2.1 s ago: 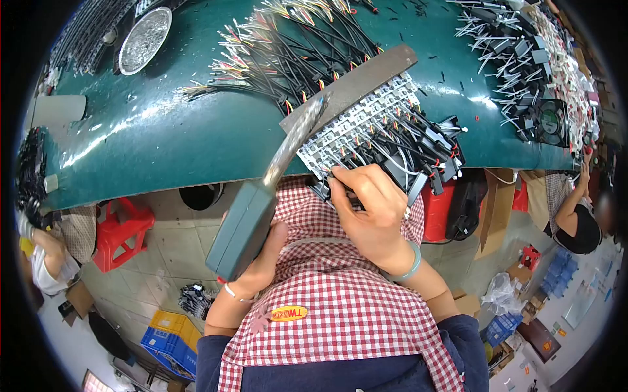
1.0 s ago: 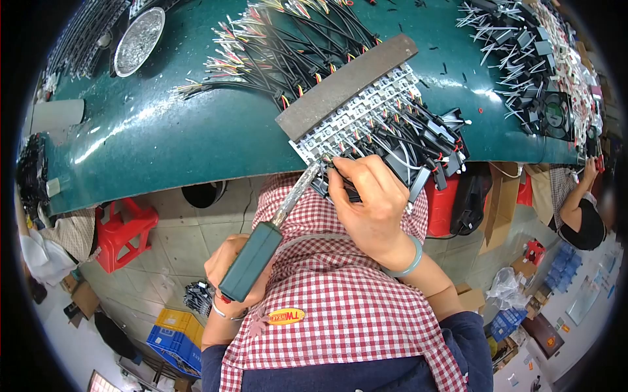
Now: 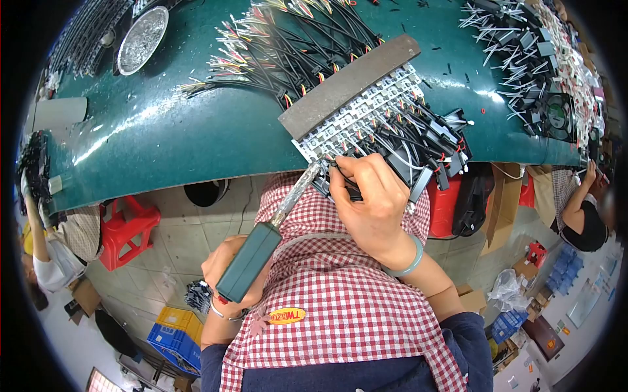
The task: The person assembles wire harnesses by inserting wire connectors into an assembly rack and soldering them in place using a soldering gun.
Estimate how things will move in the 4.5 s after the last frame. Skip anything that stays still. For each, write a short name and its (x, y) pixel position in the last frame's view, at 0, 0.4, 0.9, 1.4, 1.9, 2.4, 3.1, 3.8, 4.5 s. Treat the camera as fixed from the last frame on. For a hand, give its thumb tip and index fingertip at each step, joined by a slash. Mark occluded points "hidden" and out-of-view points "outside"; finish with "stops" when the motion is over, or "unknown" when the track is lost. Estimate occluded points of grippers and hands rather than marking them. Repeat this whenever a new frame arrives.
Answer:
dark green soldering gun: (257, 248) (262, 250) (245, 258) (249, 255) (256, 251) (247, 260) (109, 115) (164, 102) (211, 75)
left hand: (269, 255)/(256, 239) (270, 255)/(258, 245) (257, 264)/(250, 250) (262, 261)/(253, 250) (265, 262)/(258, 252) (263, 261)/(250, 251) (138, 117)/(126, 118) (217, 130)/(182, 93) (269, 109)/(231, 71)
right hand: (338, 172)/(343, 163) (341, 170)/(343, 164) (338, 172)/(342, 162) (334, 173)/(338, 164) (336, 173)/(338, 165) (337, 173)/(338, 163) (340, 189)/(338, 173) outside (492, 50)/(488, 25)

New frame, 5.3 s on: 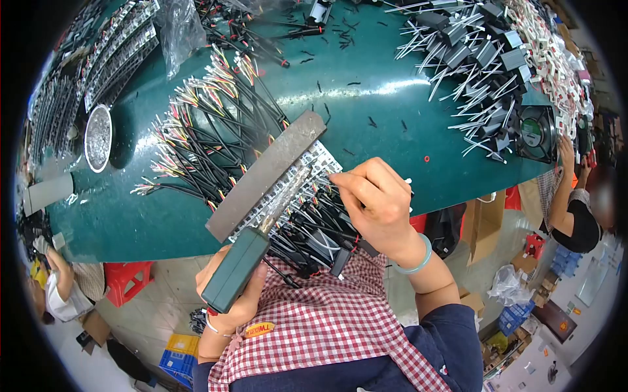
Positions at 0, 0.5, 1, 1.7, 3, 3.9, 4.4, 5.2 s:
dark green soldering gun: (244, 255) (252, 261) (259, 263) (244, 277) (255, 265) (218, 273) (219, 272) (226, 277)
gray casing with wires and white ties: hidden hidden hidden hidden hidden hidden (502, 131) (434, 157)
left hand: (258, 270)/(249, 256) (263, 273)/(257, 260) (263, 272)/(254, 261) (257, 278)/(251, 266) (262, 276)/(257, 264) (246, 274)/(230, 258) (240, 275)/(227, 253) (246, 280)/(234, 266)
right hand: (344, 183)/(340, 179) (345, 185)/(340, 179) (347, 184)/(340, 179) (348, 186)/(341, 180) (337, 180)/(343, 178) (394, 173)/(397, 165) (475, 152)/(481, 148) (366, 184)/(362, 176)

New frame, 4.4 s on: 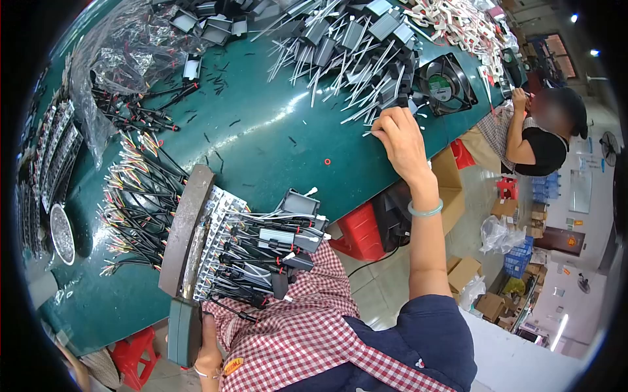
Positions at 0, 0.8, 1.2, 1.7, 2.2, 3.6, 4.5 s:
dark green soldering gun: (185, 321) (191, 324) (194, 323) (201, 317) (205, 314) stops
gray casing with wires and white ties: (396, 101) (322, 158) (275, 197) stops
left hand: (203, 320)/(186, 304) (208, 323)/(193, 313) (207, 326)/(194, 316) (213, 322)/(198, 310) stops
right hand: (377, 133)/(380, 128) (253, 211)/(240, 207) (235, 239)/(225, 233) (239, 237)/(226, 228) (240, 237)/(227, 228) (230, 231)/(232, 232) (230, 230)/(232, 232)

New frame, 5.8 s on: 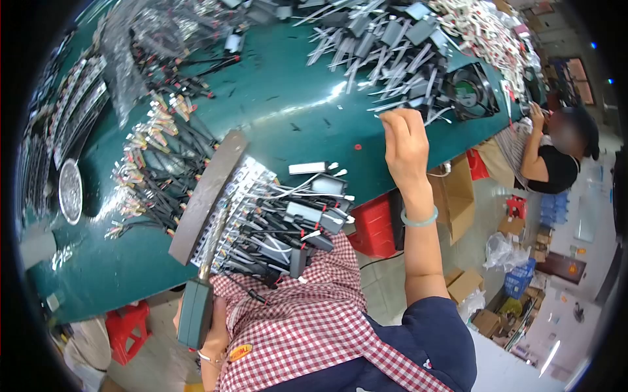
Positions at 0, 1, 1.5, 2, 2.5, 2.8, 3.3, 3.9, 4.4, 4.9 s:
dark green soldering gun: (197, 302) (207, 299) (212, 297) (206, 308) (206, 303) (209, 302) (210, 300) (201, 314) (189, 306) (195, 309)
gray casing with wires and white ties: (416, 102) hidden hidden hidden hidden hidden hidden hidden (311, 209) (311, 209)
gray casing with wires and white ties: hidden hidden hidden hidden hidden hidden hidden hidden (424, 106) (415, 134)
left hand: (218, 298)/(205, 292) (219, 305)/(205, 292) (219, 303)/(207, 293) (218, 308)/(204, 298) (216, 305)/(202, 293) (217, 304)/(204, 293) (218, 304)/(207, 295) (214, 313)/(202, 305) (218, 302)/(202, 294) (216, 306)/(199, 301)
right hand: (383, 126)/(383, 118) (256, 225)/(244, 213) unknown

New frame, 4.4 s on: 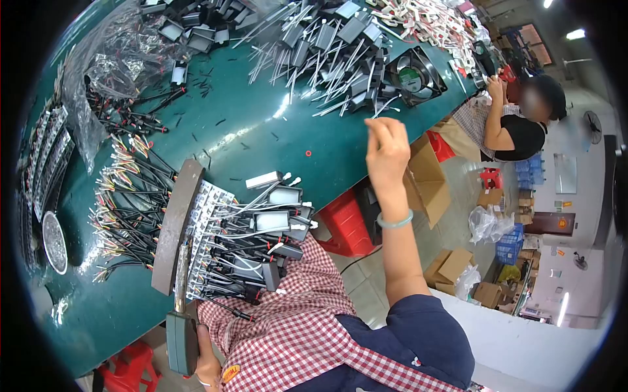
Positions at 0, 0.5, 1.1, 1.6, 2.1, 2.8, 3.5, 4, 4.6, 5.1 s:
dark green soldering gun: (182, 333) (187, 335) (188, 340) (192, 338) (194, 334) (195, 333) (192, 341) (192, 338) (197, 332) (198, 331)
gray casing with wires and white ties: (365, 100) (358, 130) (340, 140) stops
left hand: (207, 325)/(191, 319) (206, 329)/(190, 327) (199, 336)/(186, 331) (202, 337)/(188, 330) (204, 335)/(191, 327) (202, 335)/(192, 328) (202, 341)/(189, 334) (203, 338)/(189, 330) stops
right hand: (371, 130)/(369, 122) (369, 122)/(367, 114) (211, 258)/(196, 253) (213, 255)/(198, 251) (214, 256)/(200, 250) (214, 256)/(201, 250) (214, 256)/(201, 251) (206, 251)/(199, 248) stops

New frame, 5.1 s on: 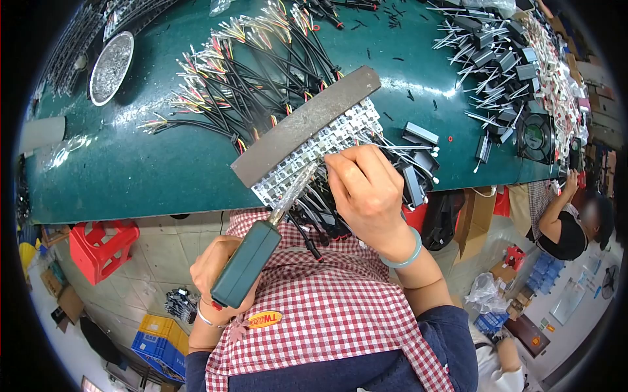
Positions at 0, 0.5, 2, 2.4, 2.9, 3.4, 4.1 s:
dark green soldering gun: (254, 249) (196, 259) (183, 224) (255, 203) (223, 233) (233, 252) (230, 255)
gray casing with wires and white ties: (483, 149) (483, 149) (383, 232) hidden hidden hidden hidden
left hand: (256, 258)/(248, 245) (212, 253)/(190, 240) (237, 234)/(206, 206) (291, 234)/(280, 207) (251, 245)/(237, 231) (247, 261)/(237, 249) (244, 261)/(237, 250)
right hand: (334, 168)/(334, 160) (337, 167)/(334, 159) (395, 203)/(396, 188) (318, 238)/(300, 226) (330, 188)/(324, 173) (328, 181)/(320, 172) (323, 187)/(317, 173)

